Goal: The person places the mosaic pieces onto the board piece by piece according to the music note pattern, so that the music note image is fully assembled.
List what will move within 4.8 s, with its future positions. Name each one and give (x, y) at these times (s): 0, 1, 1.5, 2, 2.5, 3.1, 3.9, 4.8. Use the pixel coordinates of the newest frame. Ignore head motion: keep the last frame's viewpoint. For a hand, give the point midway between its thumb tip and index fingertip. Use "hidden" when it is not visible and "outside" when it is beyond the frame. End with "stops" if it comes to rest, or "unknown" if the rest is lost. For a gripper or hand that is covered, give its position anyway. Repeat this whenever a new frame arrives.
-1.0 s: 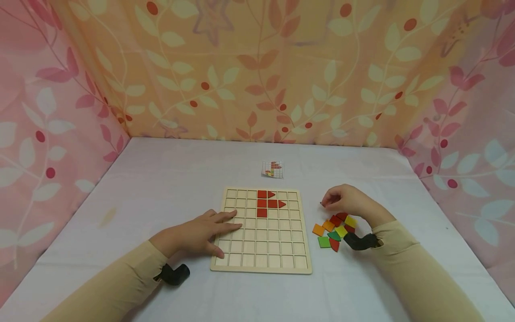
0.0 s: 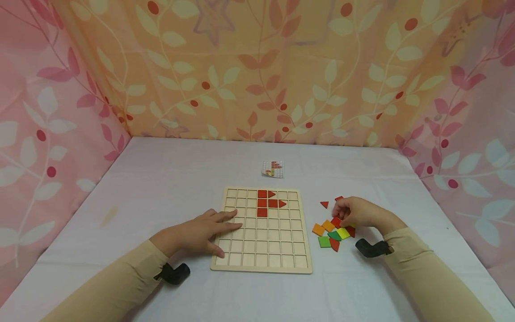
red square tile: (336, 222) (336, 222) (330, 214) (296, 206) (276, 208) (273, 212) stops
right hand: (336, 223) (337, 224) (329, 215) (296, 205) (277, 207) (274, 210) (276, 209) (320, 198)

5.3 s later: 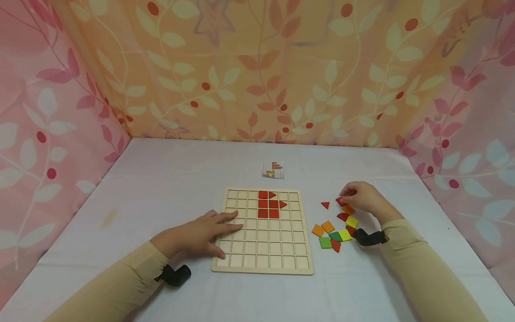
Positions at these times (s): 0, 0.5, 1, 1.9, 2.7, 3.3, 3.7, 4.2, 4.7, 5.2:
red square tile: (341, 202) (342, 201) (339, 201) (319, 202) (287, 210) (285, 214) stops
right hand: (340, 200) (343, 204) (341, 205) (321, 202) (287, 209) (286, 212) (286, 213) (297, 203) (315, 201) (326, 206)

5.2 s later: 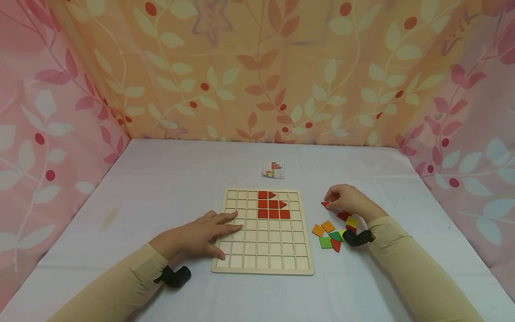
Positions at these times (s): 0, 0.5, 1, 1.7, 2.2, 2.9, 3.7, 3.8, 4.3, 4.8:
red triangle tile: (325, 205) (324, 205) (307, 206) (295, 214) stops
right hand: (326, 206) (325, 206) (307, 207) (295, 214) (297, 214) (296, 216) (302, 216) (305, 217) (317, 229) (319, 232)

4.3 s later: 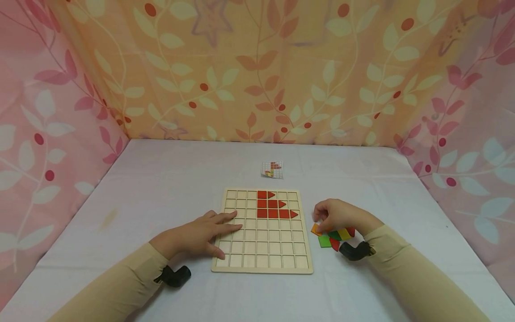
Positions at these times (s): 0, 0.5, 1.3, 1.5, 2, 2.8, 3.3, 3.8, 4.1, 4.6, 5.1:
orange square tile: (316, 230) (315, 231) (282, 216) (273, 215) (263, 221) stops
right hand: (316, 228) (318, 231) (284, 213) (275, 215) (263, 219) (263, 222) (281, 212) (310, 218) (319, 230) (327, 243) (329, 242)

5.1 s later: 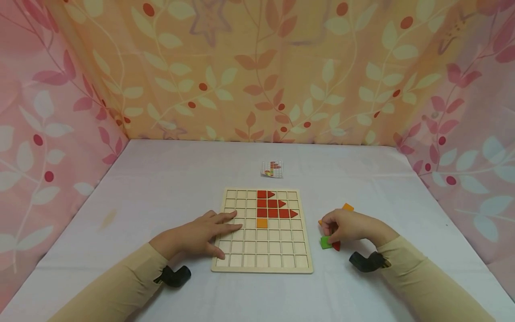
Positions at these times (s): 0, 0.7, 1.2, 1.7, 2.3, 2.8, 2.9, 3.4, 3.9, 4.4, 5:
light green square tile: (326, 242) (306, 230) (279, 230) (263, 233) stops
right hand: (329, 241) (308, 228) (280, 229) (264, 232) (262, 234) (263, 232) (264, 230) (292, 219) (317, 218) (325, 225) (328, 225)

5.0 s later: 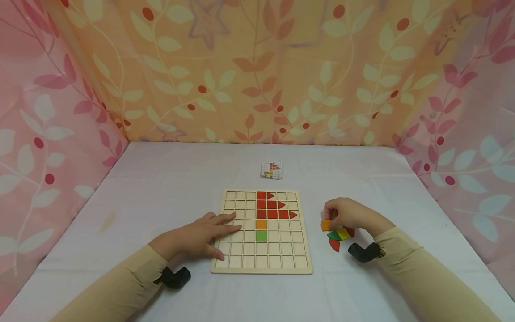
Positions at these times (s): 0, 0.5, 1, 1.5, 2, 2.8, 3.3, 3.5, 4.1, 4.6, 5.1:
orange square tile: (327, 225) (319, 222) (295, 222) (269, 235) (262, 242) (261, 247) stops
right hand: (327, 226) (318, 220) (295, 222) (269, 233) (262, 242) (260, 249) (262, 249) (269, 244) (302, 226) (324, 226) (336, 243)

